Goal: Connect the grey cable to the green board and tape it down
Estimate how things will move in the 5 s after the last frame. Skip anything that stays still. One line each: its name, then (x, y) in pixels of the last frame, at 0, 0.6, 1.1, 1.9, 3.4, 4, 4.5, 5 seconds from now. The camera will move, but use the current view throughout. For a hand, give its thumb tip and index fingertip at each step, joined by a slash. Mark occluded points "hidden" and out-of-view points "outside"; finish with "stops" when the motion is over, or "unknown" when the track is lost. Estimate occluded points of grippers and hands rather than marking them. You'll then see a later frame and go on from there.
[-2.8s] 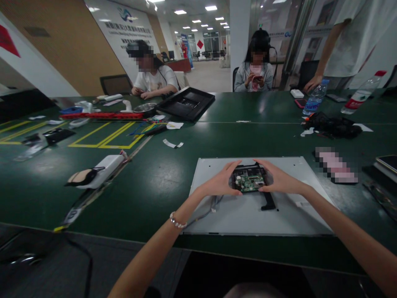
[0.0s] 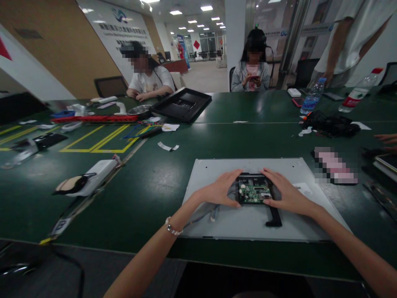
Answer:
short white tape piece: (176, 147) (175, 147) (175, 147) (176, 147) (230, 166) (250, 172) (242, 172) (244, 171)
long white tape strip: (164, 147) (164, 147) (164, 147) (167, 145) (178, 156) stops
left hand: (240, 210)/(244, 169) (186, 148)/(184, 141) (176, 150)/(174, 151) (172, 150)/(172, 153) (224, 172)/(228, 170) (236, 207)/(242, 173) (236, 206)/(240, 171) (206, 163)/(204, 148)
right hand: (266, 200)/(262, 172) (270, 191)/(267, 167) (269, 191)/(266, 167) (269, 189)/(266, 167) (238, 166)/(231, 161) (256, 172)/(252, 175) (246, 175)/(241, 176) (248, 175)/(243, 168)

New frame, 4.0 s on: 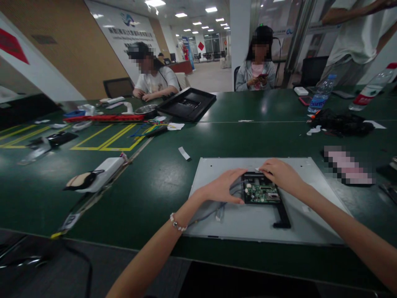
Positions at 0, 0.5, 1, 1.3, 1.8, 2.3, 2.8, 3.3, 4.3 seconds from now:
green circuit board in black bracket: (261, 190) (261, 190) (262, 189) (262, 189) (265, 189) (271, 187) stops
grey cable: (217, 209) (217, 209) (217, 209) (217, 209) (217, 209) (202, 220) (230, 199) (222, 209) (233, 194)
short white tape piece: (257, 171) (248, 170) (257, 168) stops
long white tape strip: (184, 153) (184, 153) (184, 153) (185, 154) (187, 153) (238, 190) (245, 185) (229, 192) (228, 195)
left hand: (243, 205)/(249, 171) (243, 204)/(248, 169) (212, 161)/(210, 145) (187, 157)/(186, 149) (188, 155)/(188, 154) (242, 202)/(246, 196) (231, 207)/(233, 193) (222, 214)/(224, 203) (227, 210)/(232, 198)
right hand: (264, 171)/(260, 173) (253, 173)/(248, 174) (256, 173)/(250, 166) (262, 176)/(256, 169) (267, 175)/(261, 170) (251, 203)/(239, 186) (253, 193)/(243, 192) (243, 201)/(231, 199) (236, 238)/(229, 213)

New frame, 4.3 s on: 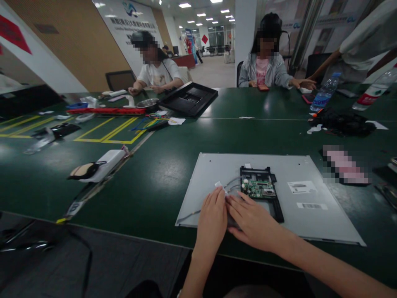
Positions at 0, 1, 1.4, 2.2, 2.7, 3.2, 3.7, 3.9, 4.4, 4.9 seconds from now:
grey metal display panel: (261, 194) (261, 194) (261, 194) (261, 194) (257, 191) (252, 189) (248, 187) (247, 185) (234, 180) (227, 178)
grey cable: (228, 188) (234, 188) (219, 177) stops
long white tape strip: (222, 189) (231, 195) (232, 195) (224, 171) stops
left hand: (222, 204)/(228, 192) (225, 197)/(224, 185) (225, 197)/(223, 187) (216, 200)/(208, 187) (216, 198)/(207, 184) (210, 193)/(201, 180) (212, 195)/(204, 180) (216, 196)/(207, 181) (228, 196)/(219, 180) (237, 198)/(228, 182)
right hand: (229, 230)/(224, 206) (242, 236)/(232, 214) (286, 217)/(278, 196) (347, 208)/(342, 196) (342, 209)/(337, 196) (331, 206)/(328, 194) (316, 211)/(315, 193) (306, 213)/(306, 194) (295, 225)/(286, 201) (284, 220)/(270, 200)

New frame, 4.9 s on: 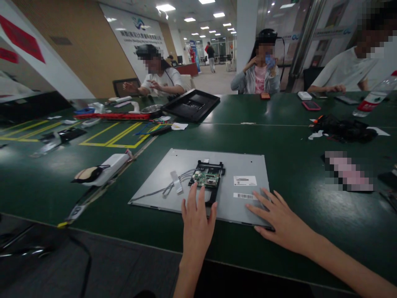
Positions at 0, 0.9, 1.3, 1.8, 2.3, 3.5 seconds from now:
grey metal display panel: (210, 184) (201, 179) (197, 178) stops
green circuit board in black bracket: (207, 176) (207, 176) (199, 170) (194, 163) (187, 156) (187, 158)
left hand: (213, 204)/(205, 188) (205, 190)/(197, 175) (202, 186)/(195, 173) (197, 175)/(193, 166) (193, 163)/(188, 159) (173, 146)/(176, 144)
right hand: (259, 228)/(247, 207) (241, 225)/(231, 204) (234, 224)/(225, 203) (233, 223)/(224, 202) stops

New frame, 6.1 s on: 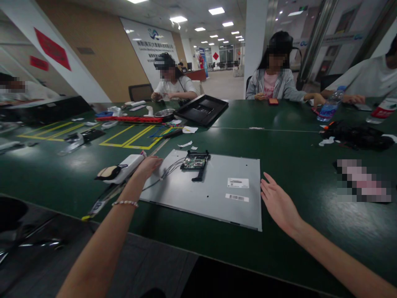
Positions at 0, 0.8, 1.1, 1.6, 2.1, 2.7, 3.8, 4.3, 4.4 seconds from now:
grey metal display panel: (206, 185) (230, 192) (243, 196) (266, 201) (270, 202) (274, 194) stops
green circuit board in black bracket: (195, 162) (195, 162) (195, 162) (195, 162) (195, 162) (195, 162) (195, 162) (259, 168) (258, 169)
right hand: (269, 183)/(267, 172) (313, 187)/(301, 177) (338, 190)/(321, 179) (384, 196)/(353, 186) (368, 203)/(355, 187) (350, 207)/(353, 192) (360, 201)/(357, 190) (273, 183)/(269, 152) (271, 182)/(265, 152)

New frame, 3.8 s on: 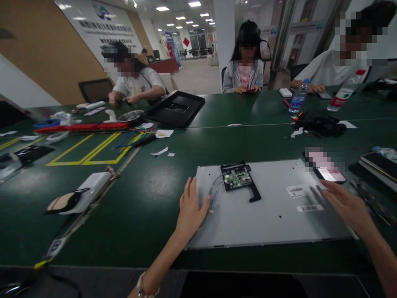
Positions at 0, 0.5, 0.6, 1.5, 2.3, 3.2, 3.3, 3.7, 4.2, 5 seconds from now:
green circuit board in black bracket: (237, 178) (238, 177) (237, 177) (260, 194) (251, 191) stops
short white tape piece: (171, 154) (171, 154) (171, 154) (171, 154) (171, 154) (171, 154) (171, 154) (171, 154) (172, 156) (169, 177)
long white tape strip: (160, 152) (160, 152) (160, 152) (160, 152) (160, 152) (160, 152) (160, 152) (160, 152) (154, 156) (154, 168)
left hand: (209, 197)/(196, 178) (230, 193)/(226, 161) (230, 192)/(225, 161) (253, 213)/(251, 173) (238, 214)/(235, 175) (241, 209)/(235, 174) (237, 205)/(233, 171) (173, 152)/(166, 147) (169, 154)/(168, 151) (165, 178)/(167, 179)
right hand: (324, 193)/(321, 182) (253, 189)/(246, 159) (250, 188)/(242, 159) (276, 205)/(270, 172) (268, 204)/(263, 172) (265, 200)/(260, 168) (265, 194)/(262, 168) (268, 183)/(266, 163) (267, 182)/(265, 163) (268, 186)/(265, 167)

